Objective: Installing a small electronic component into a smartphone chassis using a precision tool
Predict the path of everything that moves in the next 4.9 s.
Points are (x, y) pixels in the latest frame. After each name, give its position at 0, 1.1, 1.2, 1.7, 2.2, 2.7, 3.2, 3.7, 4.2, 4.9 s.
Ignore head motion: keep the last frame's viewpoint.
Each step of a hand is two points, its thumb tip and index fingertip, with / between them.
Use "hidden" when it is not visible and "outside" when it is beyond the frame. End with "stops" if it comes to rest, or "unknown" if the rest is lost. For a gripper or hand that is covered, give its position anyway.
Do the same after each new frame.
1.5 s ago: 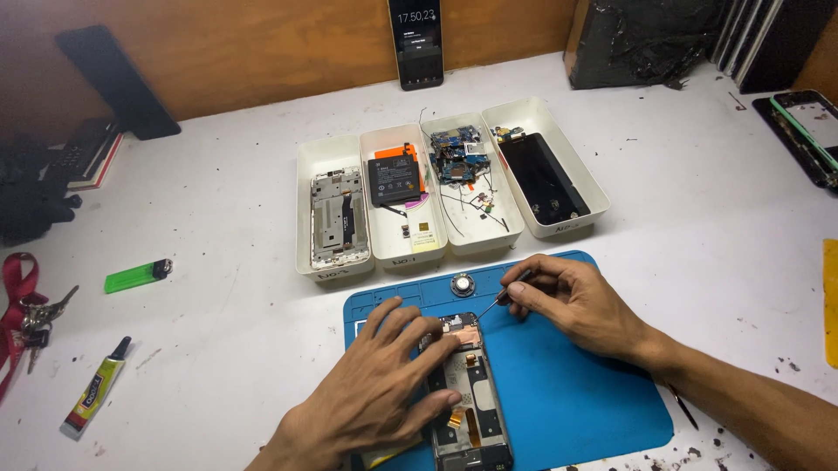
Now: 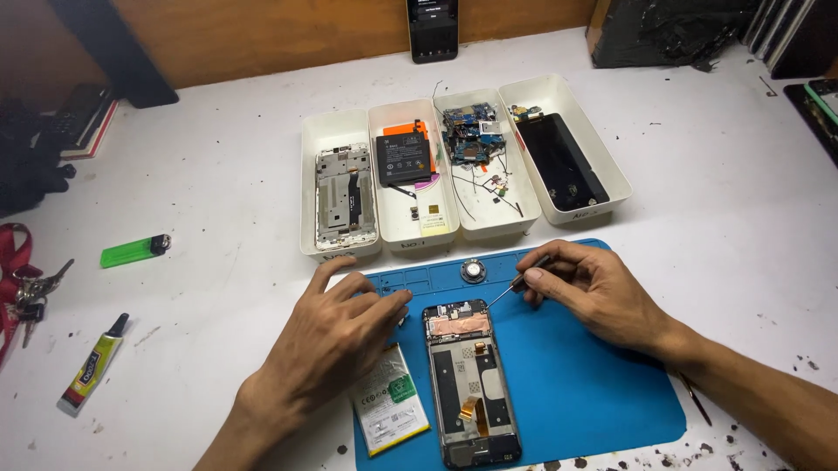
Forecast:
precision screwdriver: (517, 280) (520, 284) (522, 290) (519, 300) (521, 296) (504, 294) (473, 288) (466, 296) stops
left hand: (401, 318)/(408, 295) (447, 362)/(469, 324) (448, 363)/(470, 323) (450, 366)/(469, 326) (401, 330)/(428, 305) (401, 325)/(413, 306) (400, 313)/(407, 301) (401, 317)/(412, 308) (403, 321)/(415, 307) (409, 325)/(419, 309)
right hand: (531, 278)/(516, 273) (531, 284)/(517, 275) (531, 289)/(517, 282) (527, 296)/(513, 289) (531, 290)/(517, 284) (519, 296)/(502, 284) (482, 295)/(467, 283) (478, 302)/(463, 285) stops

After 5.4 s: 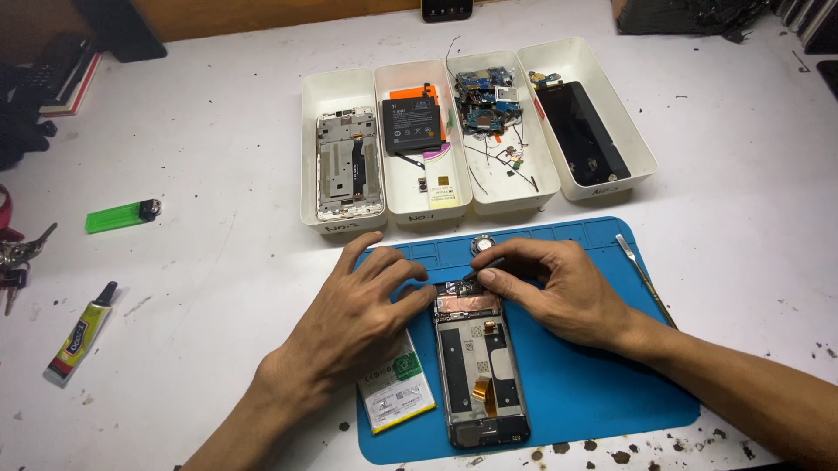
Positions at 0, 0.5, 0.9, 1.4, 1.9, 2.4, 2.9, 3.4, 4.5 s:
precision screwdriver: (478, 272) (479, 269) (484, 264) (486, 257) (461, 268) (452, 268) (451, 270) (448, 273) hidden
left hand: (421, 296)/(433, 289) (423, 303)/(437, 291) (413, 305)/(436, 294) (412, 297)/(422, 290) (426, 373)/(452, 307) stops
right hand: (486, 279)/(470, 263) (487, 277)/(471, 261) (491, 271)/(475, 259) (499, 262)/(483, 254) (465, 274)/(452, 262) (453, 270)/(444, 260) (452, 271)/(443, 262) (450, 278)/(440, 267) (444, 291)/(417, 265)

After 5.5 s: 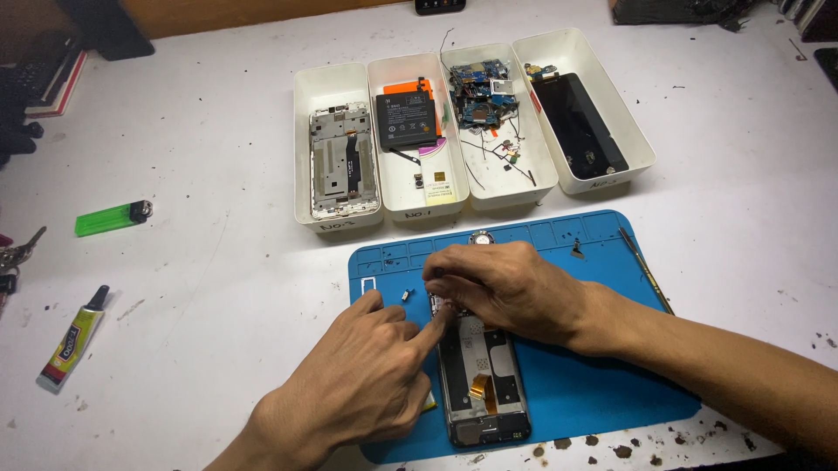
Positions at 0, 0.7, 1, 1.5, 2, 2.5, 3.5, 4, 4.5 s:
precision screwdriver: hidden hidden hidden (452, 258) (569, 231) (573, 260) (598, 291) (616, 171) (516, 253)
left hand: (422, 374)/(449, 305) (421, 372)/(448, 303) (421, 373)/(448, 305) (426, 375)/(453, 303) (433, 378)/(456, 311) (434, 380)/(456, 309) (420, 364)/(454, 302) (474, 294)/(481, 253) (352, 195)/(365, 179)
right hand: (433, 290)/(428, 281) (435, 291)/(420, 273) (442, 287)/(416, 258) (448, 282)/(425, 249) (579, 247)/(585, 238) (572, 276)/(553, 240) (598, 301)/(570, 253) (622, 204)/(611, 162) (517, 264)/(502, 242)

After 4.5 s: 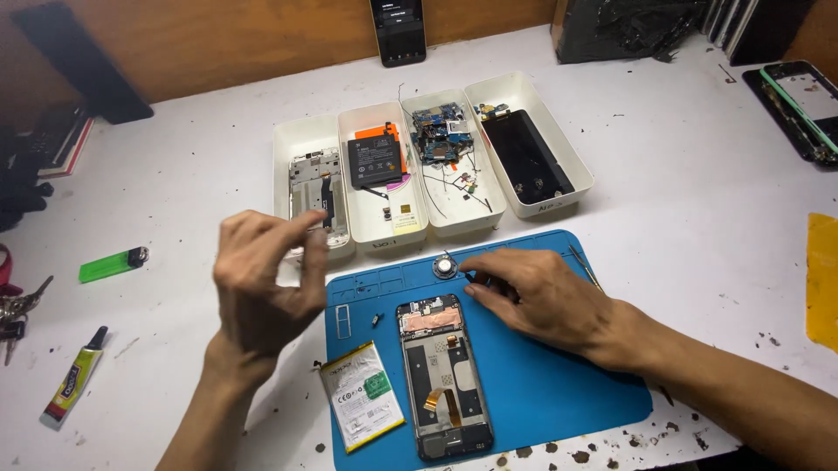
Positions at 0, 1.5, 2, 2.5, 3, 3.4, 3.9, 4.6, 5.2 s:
left hand: (316, 233)/(327, 219) (245, 235)/(247, 225) (250, 239)/(250, 227) (254, 240)/(254, 228) stops
right hand: (473, 285)/(458, 266) (478, 288)/(446, 261) (482, 287)/(450, 249) (468, 285)/(446, 258) (472, 289)/(447, 262) (475, 289)/(447, 259) (484, 293)/(451, 263) (475, 284)/(462, 265) (468, 280)/(459, 268)

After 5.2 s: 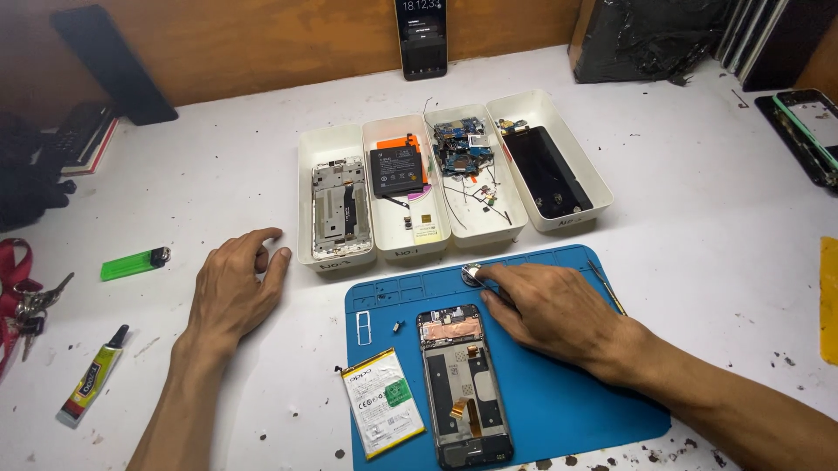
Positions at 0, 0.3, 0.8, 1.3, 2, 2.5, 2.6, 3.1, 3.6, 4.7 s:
precision screwdriver: hidden hidden hidden hidden hidden hidden hidden (397, 284) (464, 290) (611, 143)
white tray with silver phone frames: (335, 198) (335, 198) (335, 198) (335, 198) (335, 198) (335, 198) (335, 198) (335, 198) (341, 205) (348, 211)
left hand: (282, 248)/(279, 237) (282, 249)/(279, 238) (283, 249)/(280, 237) (281, 249)/(280, 237) (282, 250)/(281, 238) (282, 250)/(281, 237) (282, 250)/(281, 237) (281, 250)/(281, 238) (302, 267)/(303, 266) (362, 282)/(340, 232)
right hand: (490, 291)/(481, 279) (496, 291)/(479, 277) (512, 299)/(482, 278) (483, 297)/(477, 298) (389, 282)/(382, 287) (388, 286)/(383, 287) (388, 287)/(381, 287) (399, 271)/(390, 277) (462, 280)/(448, 289) (623, 132)/(604, 143)

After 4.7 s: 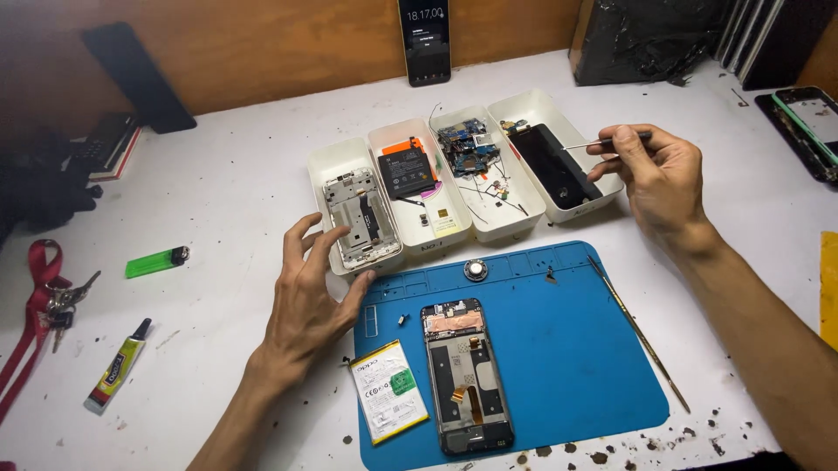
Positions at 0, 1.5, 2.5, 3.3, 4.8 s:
precision screwdriver: (606, 141) (586, 160) (575, 168) (470, 290) (467, 291)
white tray with silver phone frames: (355, 209) (348, 199) stops
white tray with black phone screens: (554, 157) (551, 167) (548, 163) (539, 166) (539, 166)
left hand: (368, 276)/(347, 229) (462, 260)/(460, 228) (428, 255)/(438, 227) (399, 320)/(414, 314) (394, 321)/(415, 320)
right hand: (617, 131)/(600, 142) (594, 147)/(578, 159) (582, 162)/(567, 166) (454, 293)/(444, 290) (455, 291)/(444, 292)

